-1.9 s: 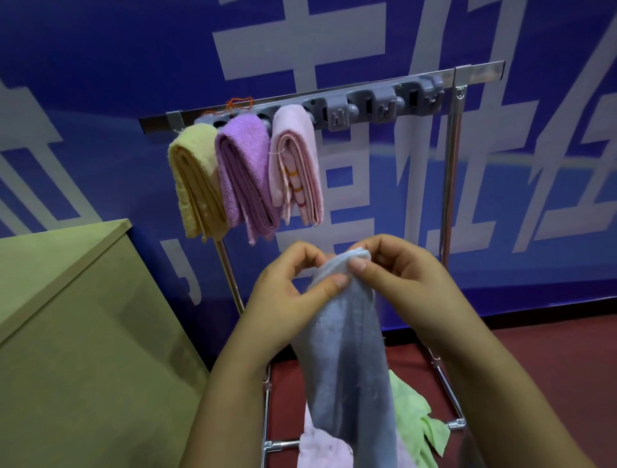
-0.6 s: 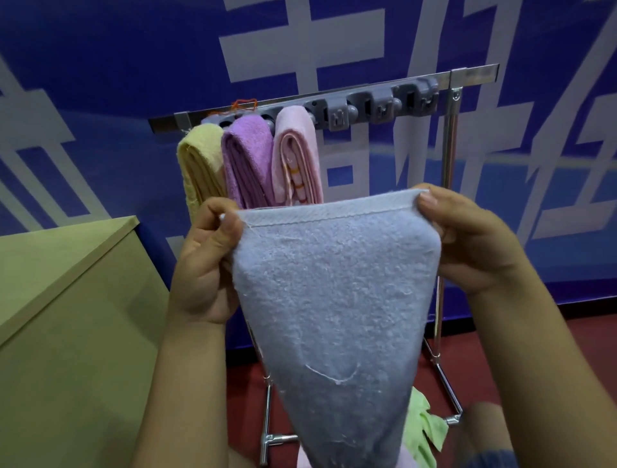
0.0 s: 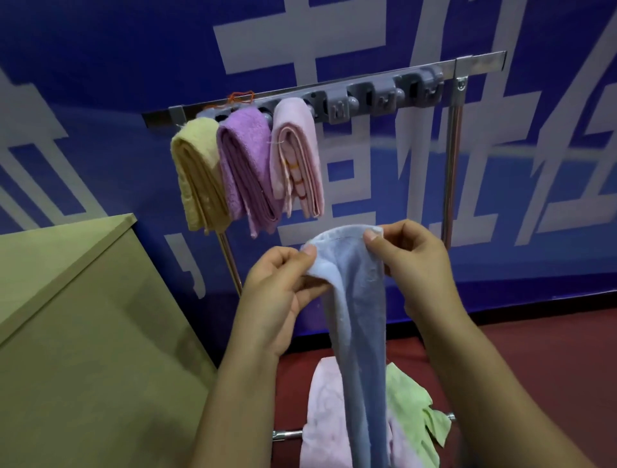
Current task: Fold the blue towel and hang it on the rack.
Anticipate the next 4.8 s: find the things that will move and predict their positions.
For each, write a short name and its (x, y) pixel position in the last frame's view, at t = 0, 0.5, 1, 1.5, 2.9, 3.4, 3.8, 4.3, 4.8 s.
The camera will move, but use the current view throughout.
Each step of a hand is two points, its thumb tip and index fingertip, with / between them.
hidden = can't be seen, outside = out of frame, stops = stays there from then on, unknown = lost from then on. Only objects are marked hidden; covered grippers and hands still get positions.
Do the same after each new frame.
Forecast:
light blue towel: (359, 343) (336, 345) (353, 350) (346, 346) (338, 346) (342, 345) (344, 345) (361, 321) (366, 315)
left hand: (313, 251)/(309, 262) (327, 257)/(335, 258) (329, 260)/(335, 258) (334, 267)/(346, 254) (339, 271)/(332, 206) (360, 253)/(350, 231) (373, 244)/(367, 222) (384, 223)/(376, 216) (371, 183)/(367, 178)
right hand: (368, 233)/(370, 241) (334, 257)/(341, 252) (335, 261)/(332, 239) (341, 263)/(341, 235) (345, 249)/(333, 235) (355, 243)/(336, 231) (360, 238)/(356, 226) (381, 258)/(385, 252) (366, 280)/(380, 268)

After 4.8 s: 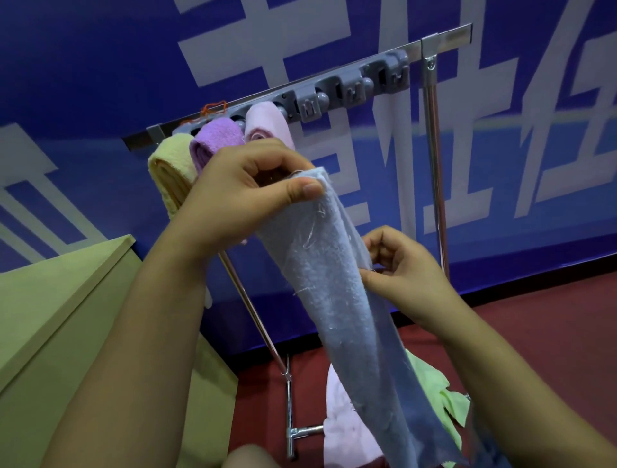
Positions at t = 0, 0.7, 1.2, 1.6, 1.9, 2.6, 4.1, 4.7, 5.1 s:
light blue towel: (342, 309) (326, 285) (318, 281) (312, 286) (293, 297) (321, 332) (336, 351) (313, 352) (295, 336)
left hand: (326, 181)/(323, 176) (295, 142)/(293, 136) (288, 129)/(283, 127) (257, 138)/(255, 134) (248, 140)/(241, 140) (257, 202)/(249, 214) (284, 273)/(290, 270) (282, 290)/(268, 267) (278, 279)/(246, 232)
right hand: (345, 274)/(357, 260) (354, 269)/(359, 262) (352, 290)/(338, 290) (337, 294)/(348, 301) (324, 308)/(315, 287) (358, 338)/(332, 331) (347, 288)/(340, 294) (326, 278)/(327, 269) (332, 291)/(316, 216)

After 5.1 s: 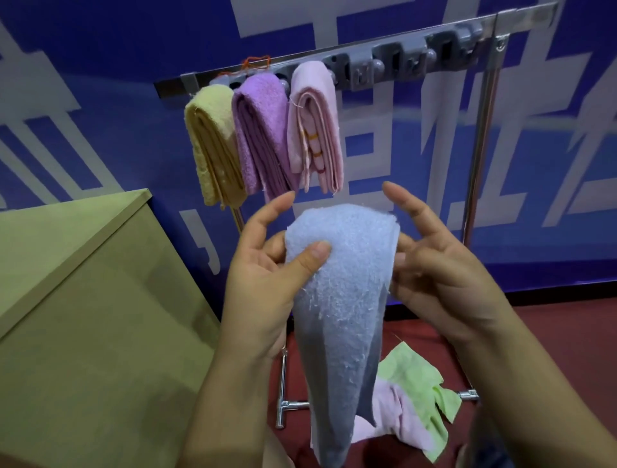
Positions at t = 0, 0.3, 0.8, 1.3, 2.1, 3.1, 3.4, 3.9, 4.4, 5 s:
light blue towel: (339, 314) (337, 315) (337, 316) (355, 311) (340, 322) (340, 311) (341, 303) (336, 300) (332, 294) (338, 282)
left hand: (329, 251)/(298, 196) (322, 252)/(300, 197) (321, 259)/(298, 198) (330, 250)/(312, 195) (328, 230)/(315, 193) (323, 218)/(300, 172) (318, 228)/(283, 173) (317, 200)/(279, 140) (301, 182)/(263, 117) (307, 187)/(265, 143)
right hand: (386, 272)/(377, 189) (380, 250)/(371, 189) (368, 254)/(368, 195) (377, 226)/(376, 183) (369, 258)/(385, 239) (362, 235)/(365, 183) (366, 198)/(363, 159) (350, 214)/(354, 140) (357, 202)/(351, 110) (349, 165)/(357, 106)

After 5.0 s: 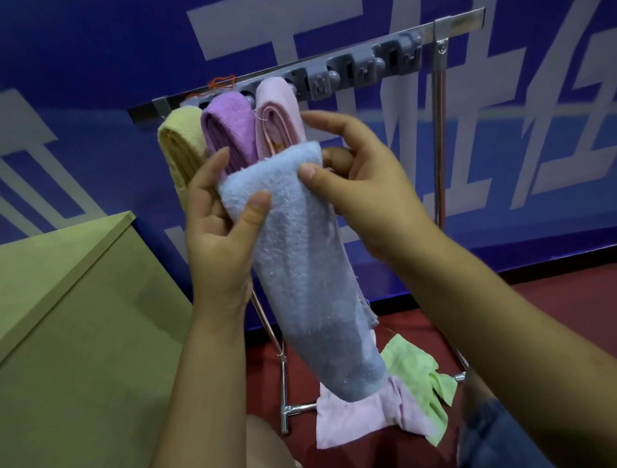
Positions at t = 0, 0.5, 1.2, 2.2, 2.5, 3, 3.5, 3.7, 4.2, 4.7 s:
light blue towel: (304, 270) (302, 290) (300, 287) (326, 161) (342, 168) (364, 123) (303, 62) (296, 53) (331, 63) (338, 76)
left hand: (268, 190)/(227, 155) (262, 193)/(234, 169) (273, 190)/(241, 151) (325, 162)/(272, 134) (363, 168)/(299, 123) (354, 134)/(337, 88) (317, 90)/(297, 64) (308, 86)/(268, 55) (322, 84)/(335, 46) (316, 87)/(343, 74)
right hand: (301, 167)/(300, 117) (301, 199)/(291, 129) (301, 178)/(307, 125) (320, 100)/(294, 90) (327, 63)/(313, 55) outside outside outside outside (437, 61)/(426, 55)

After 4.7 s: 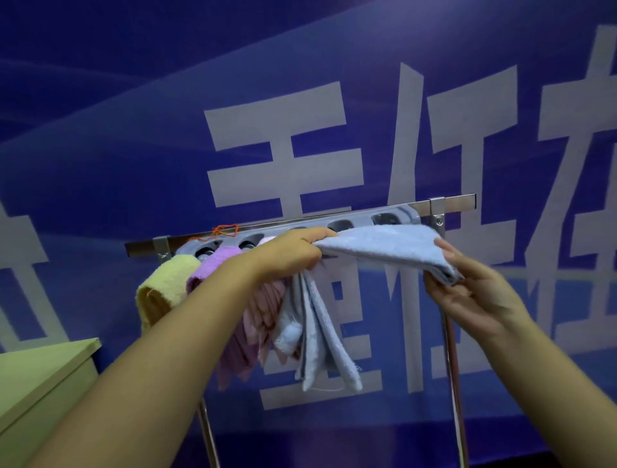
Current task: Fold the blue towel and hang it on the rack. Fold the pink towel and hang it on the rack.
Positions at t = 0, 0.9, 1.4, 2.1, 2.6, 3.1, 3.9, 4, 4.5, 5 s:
light blue towel: (337, 251) (323, 304) (320, 298) (321, 303) (324, 294) stops
left hand: (313, 265)/(343, 248) (325, 224)/(336, 227) (295, 286)/(319, 290) (300, 344)/(298, 334) (285, 412)/(301, 411) outside outside outside outside outside
right hand: (440, 254)/(427, 241) (337, 288)/(340, 273) (319, 284)/(324, 278) (332, 263)/(331, 247) (347, 362)/(337, 356) outside outside outside outside outside

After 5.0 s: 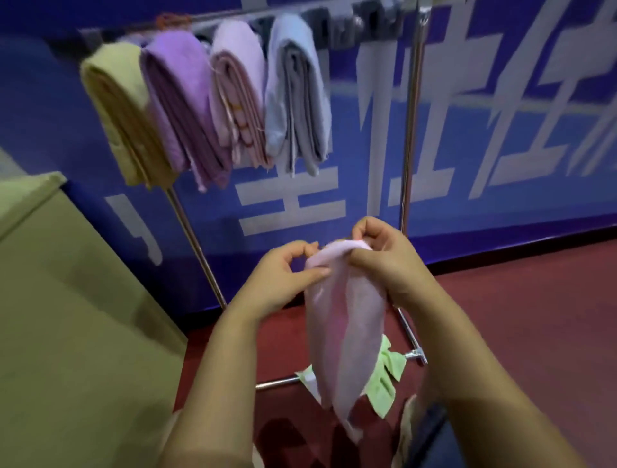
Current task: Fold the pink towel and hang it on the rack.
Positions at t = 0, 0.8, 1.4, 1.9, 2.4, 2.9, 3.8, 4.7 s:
plain pale pink towel: (343, 328) (312, 319) (332, 318) (317, 303) (320, 311) (316, 311) (290, 310) (320, 334)
left hand: (331, 271)/(326, 267) (296, 217)/(287, 206) (308, 214)/(305, 217) (293, 199)/(289, 203) (275, 214)/(275, 216) (303, 230)/(301, 217) (238, 219)/(237, 218) (302, 230)/(308, 220)
right hand: (349, 258)/(353, 248) (332, 231)/(350, 219) (348, 236)/(356, 237) (344, 244)/(372, 238) (376, 205)/(368, 197) (311, 242)/(307, 239) (334, 221)/(343, 220) (307, 228)/(304, 223)

